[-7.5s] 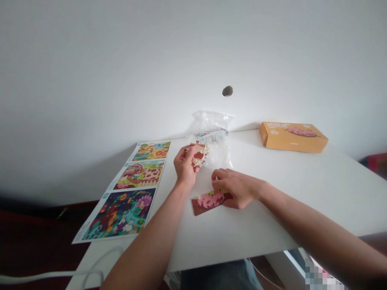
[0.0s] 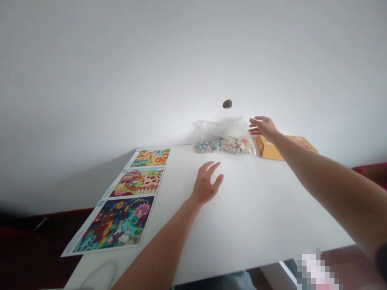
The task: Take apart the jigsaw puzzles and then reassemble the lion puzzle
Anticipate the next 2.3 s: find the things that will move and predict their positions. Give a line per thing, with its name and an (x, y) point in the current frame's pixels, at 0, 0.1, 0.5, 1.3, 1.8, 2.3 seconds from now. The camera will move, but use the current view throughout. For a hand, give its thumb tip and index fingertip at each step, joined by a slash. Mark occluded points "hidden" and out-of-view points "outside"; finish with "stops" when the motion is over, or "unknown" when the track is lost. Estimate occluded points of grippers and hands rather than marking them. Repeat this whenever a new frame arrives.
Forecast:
orange puzzle box: (286, 148) (286, 148) (306, 166) (221, 166) stops
left hand: (221, 175)/(221, 163) (226, 182)/(228, 169) (226, 181)/(227, 170) (187, 160)/(191, 165) (183, 166)/(185, 160) (182, 163)/(184, 157)
right hand: (250, 121)/(253, 120) (263, 132)/(264, 130) (286, 170)/(287, 150) (243, 151)/(251, 151) (248, 166)/(240, 153) (244, 157)/(239, 155)

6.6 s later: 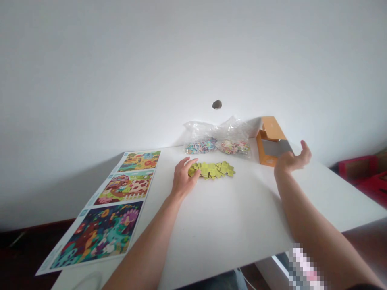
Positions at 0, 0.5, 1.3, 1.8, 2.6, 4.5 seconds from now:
pile of green-backed lion puzzle pieces: (212, 170) (206, 171) (207, 174) (207, 178) (208, 177) (204, 173)
left hand: (198, 170)/(198, 160) (198, 169)/(190, 165) (206, 176)/(201, 163) (207, 180)/(206, 165) (204, 180)/(202, 161) (204, 177)/(194, 167)
right hand: (292, 155)/(304, 142) (215, 168)/(220, 161) (212, 180)/(211, 166) (213, 181)/(211, 170) (209, 182)/(215, 171) (208, 180)/(212, 168)

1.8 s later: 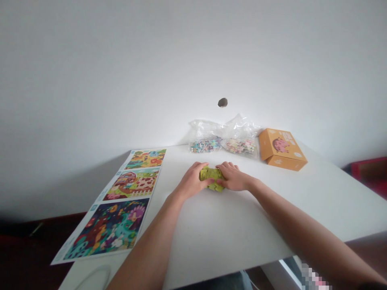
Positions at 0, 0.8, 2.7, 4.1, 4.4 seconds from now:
pile of green-backed lion puzzle pieces: (212, 176) (213, 176) (208, 171) (208, 165) (209, 164)
left hand: (212, 179)/(210, 164) (209, 179)/(207, 160) (209, 176)/(199, 165) (201, 169)/(204, 161) (200, 169)/(205, 160)
right hand: (217, 180)/(216, 169) (214, 181)/(220, 170) (212, 179)/(217, 166) (220, 167)/(215, 164) (218, 166)/(217, 161)

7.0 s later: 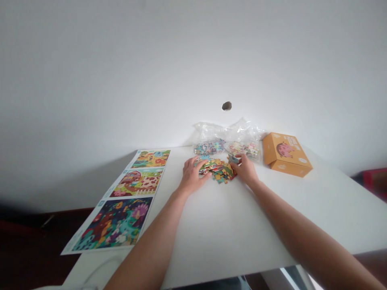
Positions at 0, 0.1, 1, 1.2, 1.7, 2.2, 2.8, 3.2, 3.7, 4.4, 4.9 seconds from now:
pile of green-backed lion puzzle pieces: (216, 169) (216, 169) (207, 166) stops
red and yellow puzzle piece: hidden hidden hidden hidden hidden hidden hidden (201, 169) (218, 175) (211, 198) (209, 198)
left hand: (208, 172)/(207, 160) (207, 171)/(206, 161) (194, 165)/(192, 159) (191, 166)/(190, 159) (201, 167)/(197, 160) (198, 166)/(194, 158) (202, 167)/(199, 166) (197, 166)/(199, 163) (211, 175)/(216, 176) (200, 170)/(207, 169) (202, 171)/(207, 168)
right hand: (232, 163)/(236, 158) (234, 163)/(237, 156) (221, 173)/(218, 162) (224, 171)/(220, 165) (221, 172)/(222, 168) (219, 175)/(217, 165) (221, 170)/(221, 167) (222, 170)/(222, 168) (220, 171)/(219, 168) (216, 200)/(216, 186) (217, 174)/(216, 164)

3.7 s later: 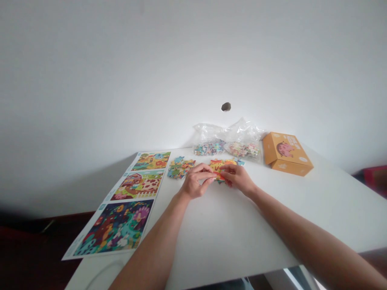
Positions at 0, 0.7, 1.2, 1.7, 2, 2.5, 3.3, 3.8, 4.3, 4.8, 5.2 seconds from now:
red and yellow puzzle piece: (218, 176) (213, 199) (211, 199) (211, 199) (211, 199) (211, 199) (207, 198) (206, 197) (208, 195) (205, 198) (206, 194)
orange lion mane puzzle piece: hidden (231, 166) (229, 165) (228, 165) (226, 165) (215, 167) (233, 166) (231, 166) (229, 168) (217, 182) (220, 194)
left hand: (212, 176)/(216, 177) (201, 171)/(207, 170) (203, 172)/(208, 169) (211, 194)/(216, 173) (209, 173)/(208, 161) (211, 173)/(209, 158) (208, 194)/(212, 187) (197, 174)/(204, 171) (206, 188)/(208, 179) (208, 195)/(210, 175) (206, 195)/(211, 192)
right hand: (221, 171)/(220, 169) (218, 201)/(217, 187) (218, 175)/(217, 164) (221, 173)/(222, 169) (223, 172)/(223, 165) (221, 176)/(218, 158) (232, 172)/(232, 160) (229, 173)/(231, 161) (232, 181)/(232, 164) (225, 193)/(222, 173) (234, 205)/(225, 184)

